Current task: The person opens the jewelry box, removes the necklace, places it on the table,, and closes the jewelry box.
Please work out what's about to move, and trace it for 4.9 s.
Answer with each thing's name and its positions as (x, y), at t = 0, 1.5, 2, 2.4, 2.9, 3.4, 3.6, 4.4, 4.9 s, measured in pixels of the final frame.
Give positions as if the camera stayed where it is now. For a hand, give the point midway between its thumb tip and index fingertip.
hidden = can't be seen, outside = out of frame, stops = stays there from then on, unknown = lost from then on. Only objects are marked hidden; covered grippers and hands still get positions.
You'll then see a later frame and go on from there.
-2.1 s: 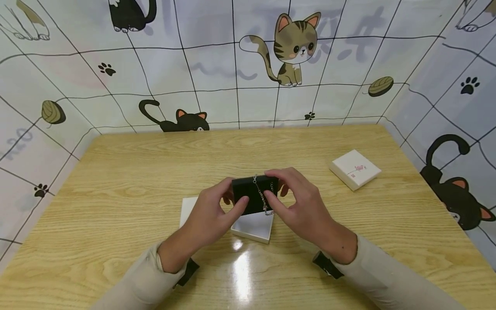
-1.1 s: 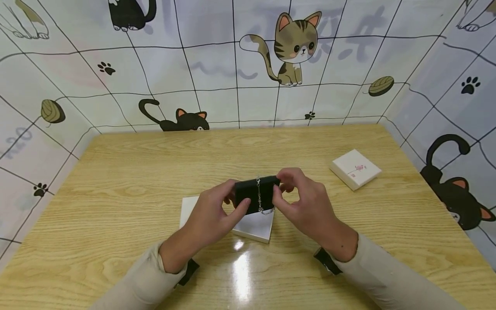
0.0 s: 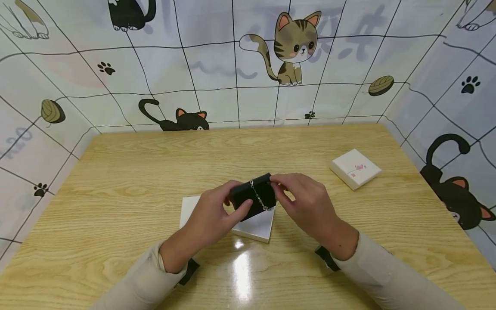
silver chain: (259, 195) (263, 202) (263, 203) (276, 196) (278, 195) (281, 193) (284, 200) (302, 205) (298, 197)
left hand: (253, 198) (257, 205) stops
right hand: (277, 183) (279, 184) (281, 184) (280, 183) (281, 180) (287, 182) (291, 188) (310, 192) (302, 180)

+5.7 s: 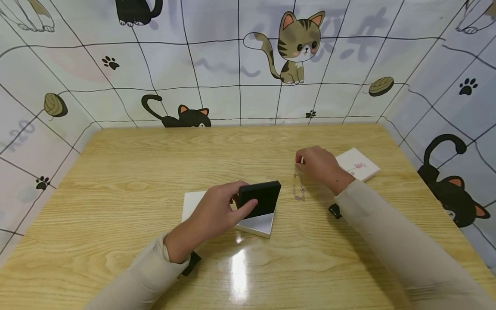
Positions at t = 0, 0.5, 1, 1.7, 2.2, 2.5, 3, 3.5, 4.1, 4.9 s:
black foam insert: (258, 199) (260, 201) (259, 199) (259, 201) (260, 205) (260, 208) (259, 209) (257, 210) (256, 213) (255, 217)
left hand: (257, 202) (259, 203) (257, 202) (259, 201) (259, 194) (263, 203) (264, 211) (264, 212) (263, 215) (264, 220)
right hand: (300, 166) (298, 167) (292, 175) (280, 191) (279, 194) (279, 196) (278, 197) (283, 195) (278, 193) (276, 199)

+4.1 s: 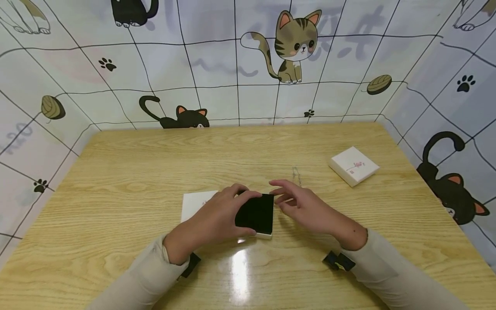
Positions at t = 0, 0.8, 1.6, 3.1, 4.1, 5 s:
left hand: (262, 215) (262, 220) (254, 214) (261, 223) (259, 233) (259, 232)
right hand: (277, 193) (275, 199) (274, 199) (273, 202) stops

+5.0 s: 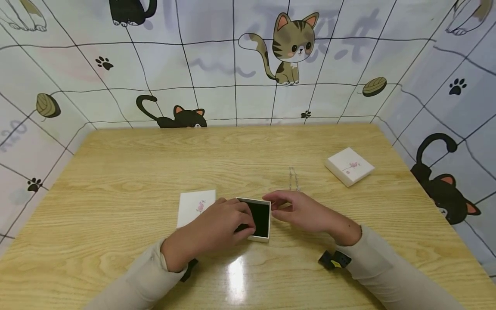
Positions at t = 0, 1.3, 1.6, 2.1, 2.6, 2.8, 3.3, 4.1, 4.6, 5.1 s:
black foam insert: (251, 219) (265, 222) (265, 222) (265, 222) (265, 222) hidden hidden hidden hidden hidden
white box lid with pink flower: (195, 208) (202, 209) (203, 210) (214, 206) (253, 217) (258, 218) (259, 220) (258, 220) (238, 202) (224, 173)
left hand: (256, 232) (212, 209) (212, 212) (224, 207) (261, 218) (266, 220) (268, 222) (267, 224) (247, 203) (231, 175)
right hand: (270, 205) (271, 207) (272, 206) (272, 207) (273, 202) (276, 199) (277, 197) (276, 200) (300, 195) (314, 179)

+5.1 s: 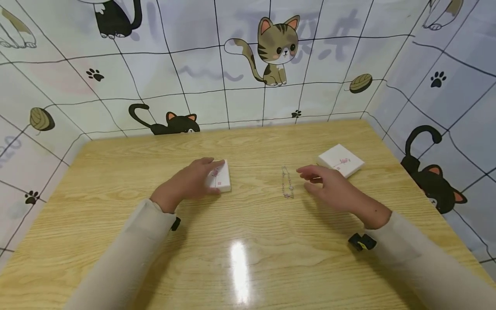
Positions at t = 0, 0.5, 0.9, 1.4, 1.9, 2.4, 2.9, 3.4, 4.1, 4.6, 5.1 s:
white box lid with pink flower: (341, 161) (338, 160) (337, 162) (333, 170) (323, 190) (305, 214) (272, 224) (252, 225) (252, 224) (246, 226) (243, 226)
left hand: (224, 178) (216, 175) (222, 190) (228, 195) (230, 198) (234, 204) (243, 215) (246, 227) stops
right hand: (305, 177) (327, 158) (332, 160) (330, 170) (319, 193) (304, 217) (278, 226) (259, 228) (264, 216) (261, 210) (260, 218)

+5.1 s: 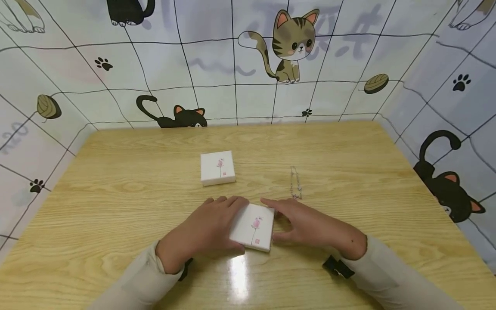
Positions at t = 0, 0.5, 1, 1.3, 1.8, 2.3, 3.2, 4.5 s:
white box lid with pink flower: (252, 226) (251, 216) (255, 210) (257, 211) (257, 215) (257, 227) (256, 229) (217, 209)
white jewelry box base with pendant necklace: hidden hidden hidden hidden hidden hidden (274, 228) (262, 226)
left hand: (251, 226) (250, 216) (253, 213) (255, 214) (261, 215) (270, 228) (268, 233) (230, 211)
right hand: (269, 218) (269, 212) (272, 212) (273, 215) (270, 214) (267, 228) (265, 228) (276, 223)

